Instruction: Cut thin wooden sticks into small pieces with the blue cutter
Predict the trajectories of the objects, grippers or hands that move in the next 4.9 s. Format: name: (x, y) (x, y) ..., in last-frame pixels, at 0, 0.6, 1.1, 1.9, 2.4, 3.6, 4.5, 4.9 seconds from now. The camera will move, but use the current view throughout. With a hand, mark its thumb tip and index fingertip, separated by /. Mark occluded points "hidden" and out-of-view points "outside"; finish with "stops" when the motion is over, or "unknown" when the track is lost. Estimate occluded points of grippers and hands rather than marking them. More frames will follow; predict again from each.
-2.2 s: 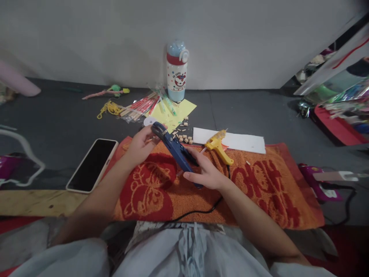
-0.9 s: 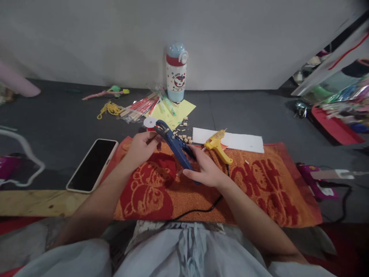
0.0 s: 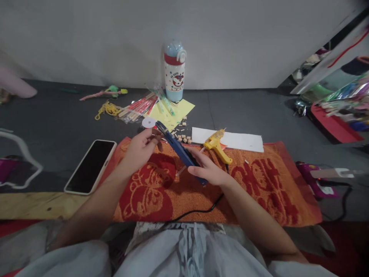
blue cutter: (179, 150) (177, 148) (177, 148) (177, 148) (177, 149) (178, 145) (176, 141) (176, 141)
thin wooden stick: hidden hidden hidden hidden hidden (161, 131) (144, 136) (143, 136)
left hand: (162, 136)/(164, 137) (160, 137)/(164, 139) (157, 139)/(164, 137) (158, 138)/(165, 139) (162, 138)/(165, 141) (158, 136)/(157, 131) (186, 155)/(183, 151) (186, 155)/(183, 148)
right hand: (185, 168)/(180, 150) (183, 170)/(179, 148) (184, 170)/(181, 146) (185, 169)/(181, 147) (184, 170)/(180, 147) (184, 161)/(180, 148) stops

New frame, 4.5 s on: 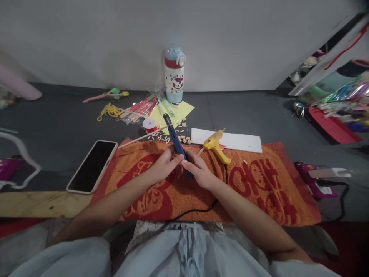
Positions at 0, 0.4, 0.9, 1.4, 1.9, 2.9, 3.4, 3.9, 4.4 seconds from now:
blue cutter: (176, 142) (176, 142) (176, 141) (179, 140) (188, 139) (205, 154) (208, 166) (211, 147) (205, 127)
left hand: (185, 155)/(183, 151) (185, 154)/(182, 148) (186, 153)/(182, 149) (186, 151)/(183, 149) (169, 145)/(173, 148) unknown
right hand: (182, 161)/(174, 152) (181, 160)/(175, 155) (181, 158)/(176, 152) (183, 155)/(179, 153) (193, 153)/(189, 152) (212, 147)/(197, 158) (214, 160)/(199, 170) (220, 161)/(207, 158) (215, 136)/(201, 140)

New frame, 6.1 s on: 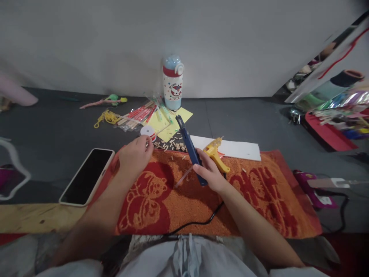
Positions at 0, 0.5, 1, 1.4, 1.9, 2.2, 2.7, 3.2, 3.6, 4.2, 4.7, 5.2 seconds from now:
blue cutter: (190, 148) (187, 151) (183, 151) (182, 150) (177, 152) (175, 155) (176, 156) stops
thin wooden stick: (156, 139) (159, 135) (162, 136) (161, 136) hidden hidden hidden (133, 150) stops
left hand: (149, 141)/(147, 140) (152, 143)/(150, 141) (153, 144)/(151, 141) (154, 144)/(152, 143) (157, 145)/(156, 141) (154, 146)/(158, 142) (154, 147)/(157, 145) (156, 147)/(159, 146) (157, 147)/(159, 148) (159, 147)/(159, 149) (157, 148)/(160, 147) (156, 150)/(161, 148)
right hand: (192, 165)/(189, 150) (188, 169)/(187, 150) (188, 170)/(187, 150) (189, 166)/(185, 151) (184, 170)/(180, 155) (183, 173)/(178, 157) stops

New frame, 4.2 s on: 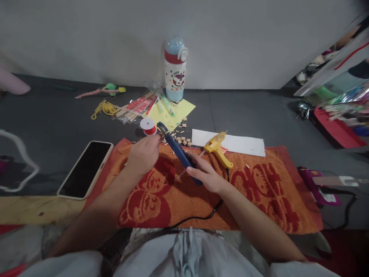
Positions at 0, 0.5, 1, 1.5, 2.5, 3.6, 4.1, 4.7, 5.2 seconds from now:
thin wooden stick: (133, 143) (133, 143) (133, 143) (133, 143) (164, 132) (140, 142) (139, 143) (139, 143) hidden
left hand: (159, 141)/(160, 142) (158, 142)/(161, 141) (156, 143)/(162, 142) (156, 144)/(162, 143) (163, 142)/(162, 139) (190, 164)/(185, 151) (191, 164)/(184, 153) (169, 150)/(166, 152) (163, 139)/(165, 135)
right hand: (186, 168)/(180, 154) (186, 169)/(180, 153) (186, 170)/(180, 153) (186, 170)/(180, 154) (186, 165)/(181, 149) (184, 173)/(178, 149) (184, 172)/(178, 150) (184, 171)/(183, 149) (183, 178)/(182, 150)

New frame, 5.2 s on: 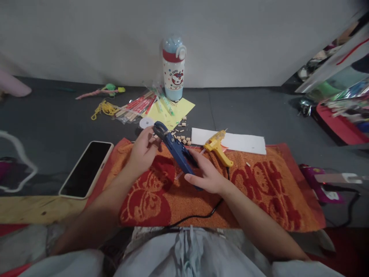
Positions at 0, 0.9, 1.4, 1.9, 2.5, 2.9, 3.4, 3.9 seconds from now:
blue cutter: (175, 149) (175, 149) (174, 150) (173, 155) (171, 157) (173, 153) stops
left hand: (162, 138)/(164, 134) (167, 142)/(163, 138) (167, 145)/(162, 140) (162, 146)/(162, 136) (158, 152)/(160, 140) (164, 146)/(161, 142) (168, 145)/(156, 146) (168, 143)/(155, 146)
right hand: (183, 177)/(182, 148) (183, 176)/(183, 147) (183, 177)/(183, 149) (184, 184)/(180, 155) (186, 189)/(181, 154) (184, 182)/(181, 150) (183, 180)/(182, 149) (182, 180)/(183, 148)

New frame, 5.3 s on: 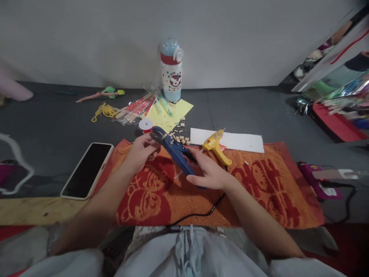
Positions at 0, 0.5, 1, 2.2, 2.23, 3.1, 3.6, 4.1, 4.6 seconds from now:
left hand: (166, 143)/(157, 145) (165, 147)/(157, 147) (165, 145)/(161, 144) (164, 144)/(159, 150) (164, 144)/(158, 151) (161, 140)/(156, 152) stops
right hand: (185, 178)/(182, 149) (184, 178)/(184, 147) (186, 179)/(184, 147) (182, 176)/(187, 144) (182, 176)/(187, 144) (188, 180)/(180, 151) (187, 174)/(181, 149) (187, 170)/(181, 148) (189, 169)/(182, 147)

